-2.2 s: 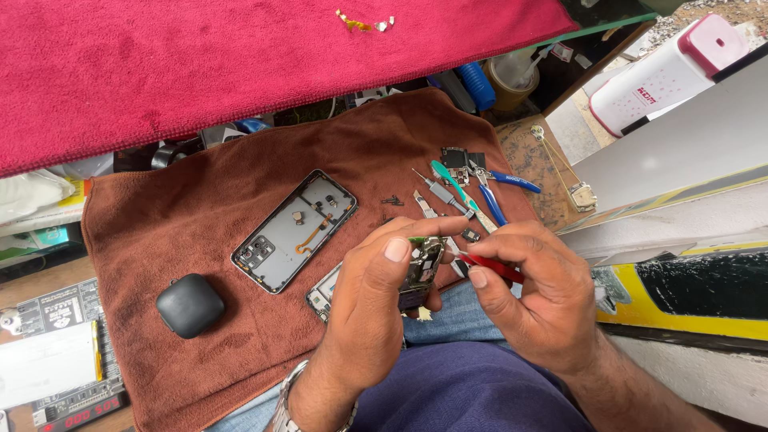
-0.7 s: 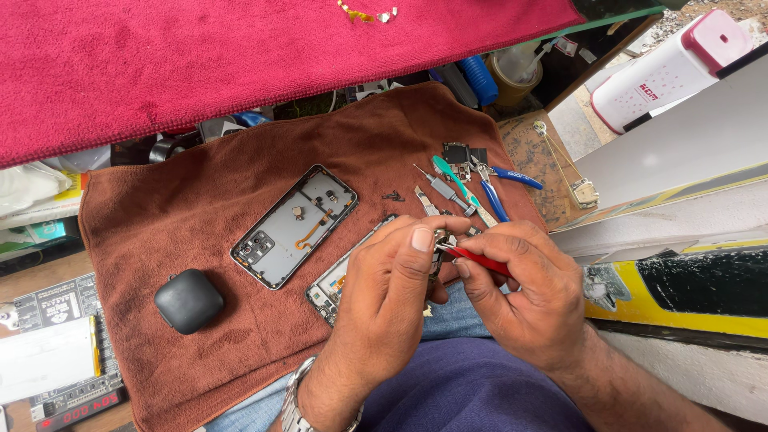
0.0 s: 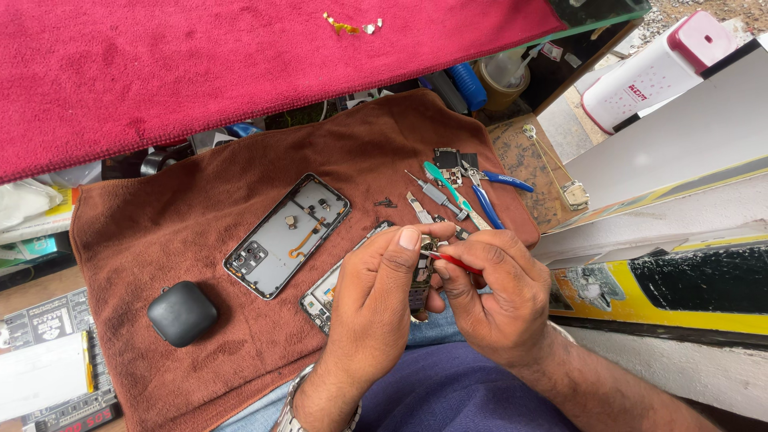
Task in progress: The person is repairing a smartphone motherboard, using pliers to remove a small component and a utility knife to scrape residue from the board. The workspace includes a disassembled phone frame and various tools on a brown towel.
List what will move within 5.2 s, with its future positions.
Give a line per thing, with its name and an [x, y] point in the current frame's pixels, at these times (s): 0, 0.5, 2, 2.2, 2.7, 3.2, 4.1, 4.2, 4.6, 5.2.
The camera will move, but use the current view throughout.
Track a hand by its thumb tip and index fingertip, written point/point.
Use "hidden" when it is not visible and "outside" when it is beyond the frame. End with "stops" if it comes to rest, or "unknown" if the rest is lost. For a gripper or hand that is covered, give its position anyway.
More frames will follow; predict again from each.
green smartphone motherboard: [422, 269] [419, 264] [416, 262] [421, 251] [420, 257] [388, 266] [363, 280] [365, 280] [373, 284] [366, 298]
red tweezers: [457, 263] [457, 261] [453, 258] [461, 258] [455, 262] [469, 292] [392, 296] [403, 302] [399, 306] [410, 316]
left hand: [409, 234]/[450, 235] [394, 235]/[447, 228] [387, 236]/[440, 216] [428, 268]/[443, 218] [442, 280]/[432, 215] [355, 253]/[359, 249] [296, 220]/[345, 257] [299, 220]/[347, 260] [298, 225]/[347, 268] [275, 228]/[339, 286]
right hand: [437, 265]/[448, 247] [436, 264]/[445, 247] [435, 259]/[440, 250] [441, 256]/[449, 239] [446, 263]/[446, 249] [447, 288]/[449, 273] [390, 309]/[379, 289] [394, 310]/[384, 290] [389, 316]/[387, 296] [393, 327]/[385, 311]

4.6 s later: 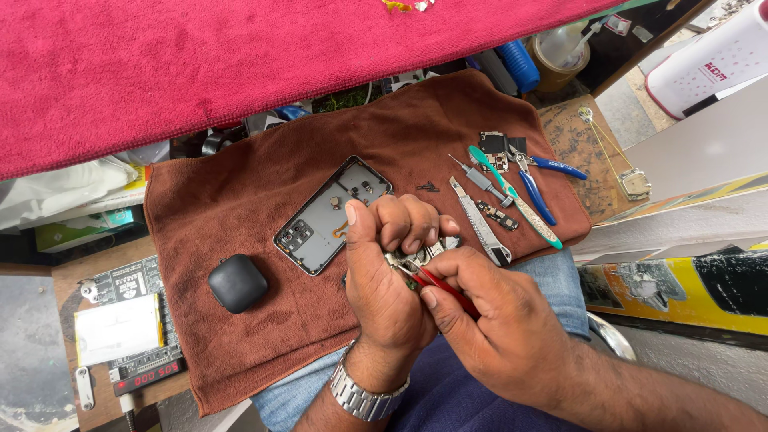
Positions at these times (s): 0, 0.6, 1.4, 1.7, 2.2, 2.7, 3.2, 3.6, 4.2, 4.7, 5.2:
green smartphone motherboard: [415, 263] [408, 276] [390, 283] [388, 285] [389, 282] [391, 286] [388, 286] [381, 279] [379, 233] [397, 234] [420, 238]
red tweezers: [440, 287] [445, 297] [425, 325] [422, 326] [423, 318] [436, 320] [415, 310] [446, 304] [506, 200] [479, 230] [479, 230]
left hand: [344, 202]/[391, 247] [323, 205]/[382, 264] [291, 235]/[353, 286] [285, 236]/[344, 287] [288, 230]/[356, 276] [294, 219]/[361, 273] [299, 219]/[359, 276] [287, 213]/[354, 260] [326, 210]/[350, 198] [381, 224]/[366, 199] [385, 217]/[406, 191]
right hand: [430, 296]/[429, 277] [434, 306]/[426, 291] [413, 335]/[415, 320] [407, 333]/[409, 318] [411, 324]/[412, 311] [414, 324]/[415, 311] [412, 325]/[409, 316] [430, 310]/[430, 288] [487, 211]/[486, 189] [502, 203]/[504, 183] [536, 202]/[559, 164]

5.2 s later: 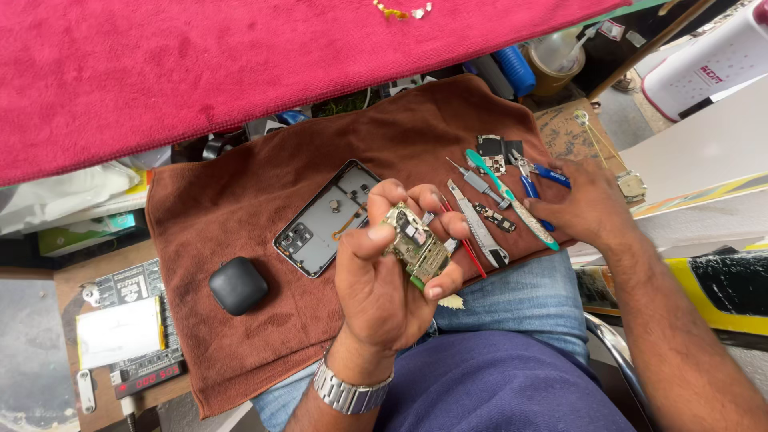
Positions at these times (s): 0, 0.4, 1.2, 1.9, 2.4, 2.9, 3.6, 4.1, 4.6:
green smartphone motherboard: [415, 245] [428, 219] [416, 252] [422, 264] [437, 268] [447, 281] [465, 286] [458, 289] [453, 273]
blue-handled cutting pliers: [535, 179] [584, 178] [506, 276] [499, 268] [511, 269] [521, 278] [527, 273] [522, 270] [536, 239]
left hand: [380, 225]/[400, 199] [443, 231]/[444, 196] [359, 219]/[405, 229] [392, 221]/[427, 242] [414, 223]/[444, 244] [432, 225]/[461, 270] [464, 241]/[481, 277] [454, 232]/[475, 272] [409, 205]/[469, 239]
right hand: [531, 204]/[553, 166] [581, 215]/[557, 165] [474, 309]/[482, 236] [477, 298]/[481, 231] [487, 298]/[491, 231] [504, 310]/[500, 243] [511, 296]/[515, 233] [508, 285]/[508, 236] [516, 258]/[532, 201]

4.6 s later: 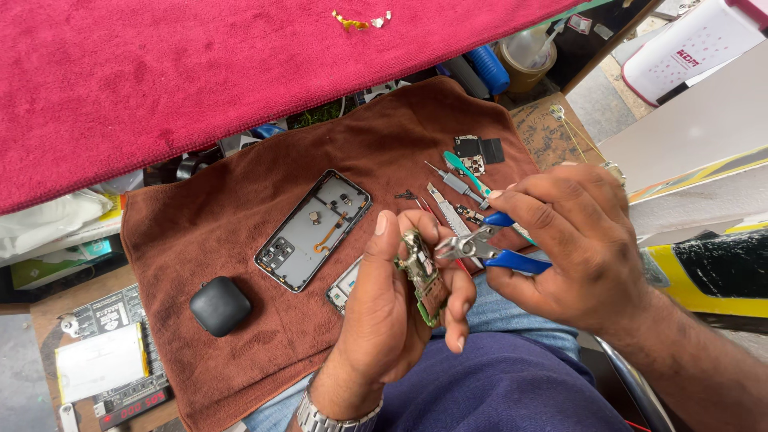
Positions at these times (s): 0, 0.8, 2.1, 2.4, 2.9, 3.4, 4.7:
green smartphone motherboard: [424, 278] [428, 281] [442, 275] [436, 278] [438, 274] [436, 270] [438, 280]
blue-handled cutting pliers: [492, 245] [482, 249] [482, 250] [482, 258] [488, 258] [487, 250] [484, 280]
left hand: [376, 212]/[438, 243] [409, 219]/[447, 250] [411, 230]/[457, 231] [407, 236]/[470, 226] [408, 240]/[478, 232] [401, 238]/[471, 207] [442, 307]/[438, 250]
right hand: [490, 258]/[500, 201] [484, 252]/[495, 212] [482, 265]/[495, 213] [483, 272]/[490, 214] [493, 289]/[474, 254] [487, 278]/[489, 214] [475, 300]/[480, 250]

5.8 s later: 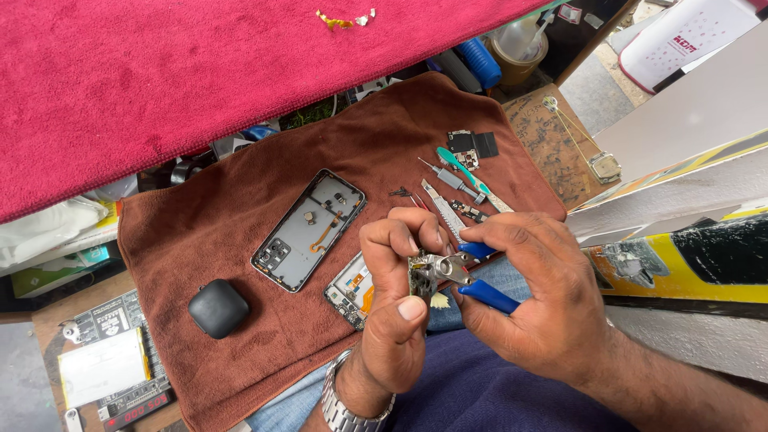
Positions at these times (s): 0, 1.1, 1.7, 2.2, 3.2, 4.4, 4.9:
green smartphone motherboard: [421, 281] [421, 281] [422, 282] [421, 284] [423, 290] hidden [370, 266]
blue-handled cutting pliers: [470, 274] [473, 278] [472, 270] [469, 282] [480, 281] [474, 327] [460, 303]
left hand: [426, 301]/[412, 246] [427, 303]/[412, 247] [430, 304]/[416, 248] [422, 312]/[411, 259] [430, 316]/[427, 254] [404, 221]/[418, 222] [321, 210]/[359, 226]
right hand: [457, 299]/[471, 233] [472, 305]/[451, 272] [467, 285]/[478, 228] [463, 307]/[460, 257] [475, 302]/[481, 242] [429, 296]/[448, 291] [444, 318]/[445, 264]

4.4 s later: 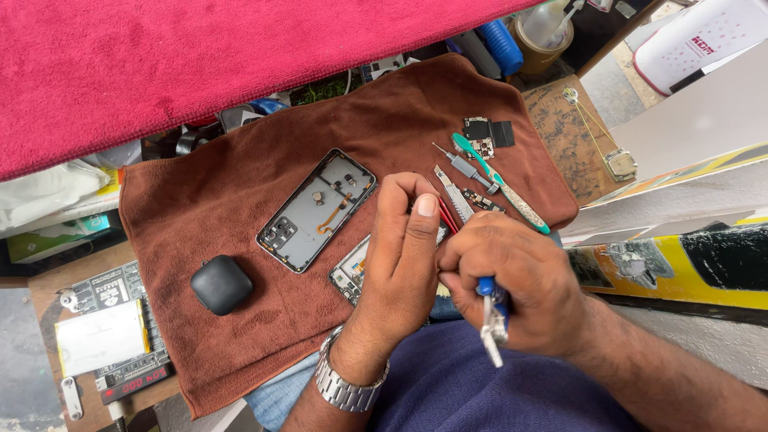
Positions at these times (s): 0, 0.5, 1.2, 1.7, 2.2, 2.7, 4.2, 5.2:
green smartphone motherboard: hidden [387, 245] [369, 266] [383, 269] [390, 273] [391, 273] [400, 264] [406, 264]
blue-handled cutting pliers: [492, 314] [477, 289] [444, 298] [444, 297] [449, 301] [453, 297] [451, 287] [455, 278]
left hand: [425, 201]/[437, 204] [339, 184]/[378, 203] [285, 206]/[345, 234] [303, 211]/[360, 238] [346, 204]/[385, 234] [358, 197]/[393, 235] [365, 189]/[392, 231] [383, 183]/[401, 227]
right hand: [445, 281]/[467, 275] [460, 304]/[463, 249] [431, 316]/[434, 239] [427, 316]/[436, 244] [435, 328]/[438, 273] [452, 324]/[433, 309] [436, 308]/[445, 250] [450, 306]/[450, 243]

